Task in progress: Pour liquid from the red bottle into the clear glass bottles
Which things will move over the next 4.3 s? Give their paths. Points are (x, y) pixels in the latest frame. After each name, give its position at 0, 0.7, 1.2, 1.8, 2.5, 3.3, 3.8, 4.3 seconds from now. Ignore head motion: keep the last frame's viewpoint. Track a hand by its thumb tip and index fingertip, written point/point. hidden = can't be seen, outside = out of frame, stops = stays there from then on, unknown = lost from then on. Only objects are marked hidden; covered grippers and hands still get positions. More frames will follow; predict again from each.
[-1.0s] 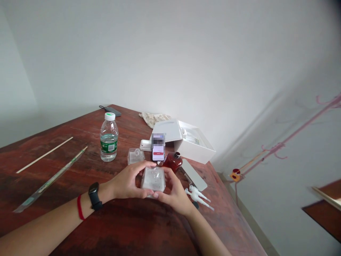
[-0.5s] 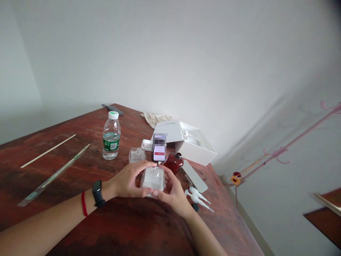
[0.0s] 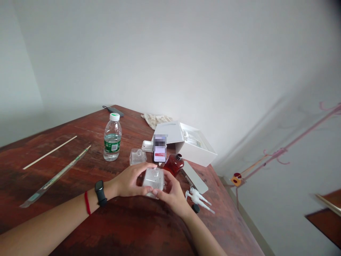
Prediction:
square clear glass bottle: (153, 181) (153, 180) (152, 181) (155, 177) (163, 176) (163, 174) (164, 173) (170, 173)
left hand: (152, 190)/(157, 169) (150, 190)/(156, 167) (147, 192)/(153, 167) (149, 192)/(154, 160) (145, 171)/(153, 155) (157, 186)/(158, 165) (160, 187)/(160, 169) (157, 188)/(157, 165)
right hand: (152, 193)/(155, 174) (152, 193)/(155, 172) (150, 195)/(156, 171) (151, 193)/(159, 170) (159, 189)/(166, 172) (163, 185)/(168, 166) (161, 189)/(166, 162) (168, 187)/(168, 166)

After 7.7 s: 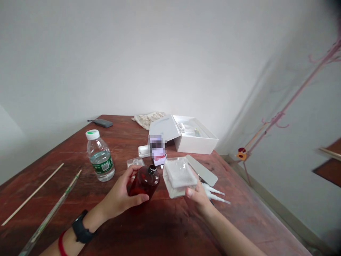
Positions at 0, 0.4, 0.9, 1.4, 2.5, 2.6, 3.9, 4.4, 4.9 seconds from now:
square clear glass bottle: (180, 176) (186, 167) (185, 168) (185, 168) (184, 169) (184, 169) (179, 172) (170, 180) (166, 183)
dark red bottle: (144, 183) (147, 190) (144, 188) (144, 191) (140, 189) (140, 189) (138, 185) stops
left hand: (147, 197)/(144, 172) (151, 207)/(151, 174) (147, 203)/(149, 172) (150, 212)/(151, 175) (142, 210)/(147, 179) (146, 215)/(146, 179) (147, 209)/(145, 175) (148, 205)/(143, 176) (149, 203)/(143, 175)
right hand: (185, 192)/(175, 166) (188, 179)/(184, 160) (189, 177)/(185, 159) (189, 178)/(184, 158) (188, 179)/(184, 159) (189, 179)/(184, 159) (183, 183)/(179, 164) (174, 197)/(171, 170) (171, 201)/(169, 171)

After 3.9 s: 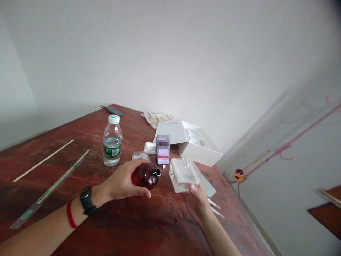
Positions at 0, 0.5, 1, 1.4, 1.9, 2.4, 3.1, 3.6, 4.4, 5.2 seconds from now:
square clear glass bottle: (184, 174) (175, 179) (171, 181) (171, 180) (171, 180) (172, 181) (174, 181) stops
right hand: (188, 185)/(185, 166) (178, 195)/(177, 170) (174, 198)/(175, 171) (173, 196)/(175, 170) (172, 196)/(174, 170) (172, 195)/(178, 169) (175, 194)/(179, 168) (175, 195)/(178, 169) (177, 194)/(181, 167) (175, 190)/(180, 163)

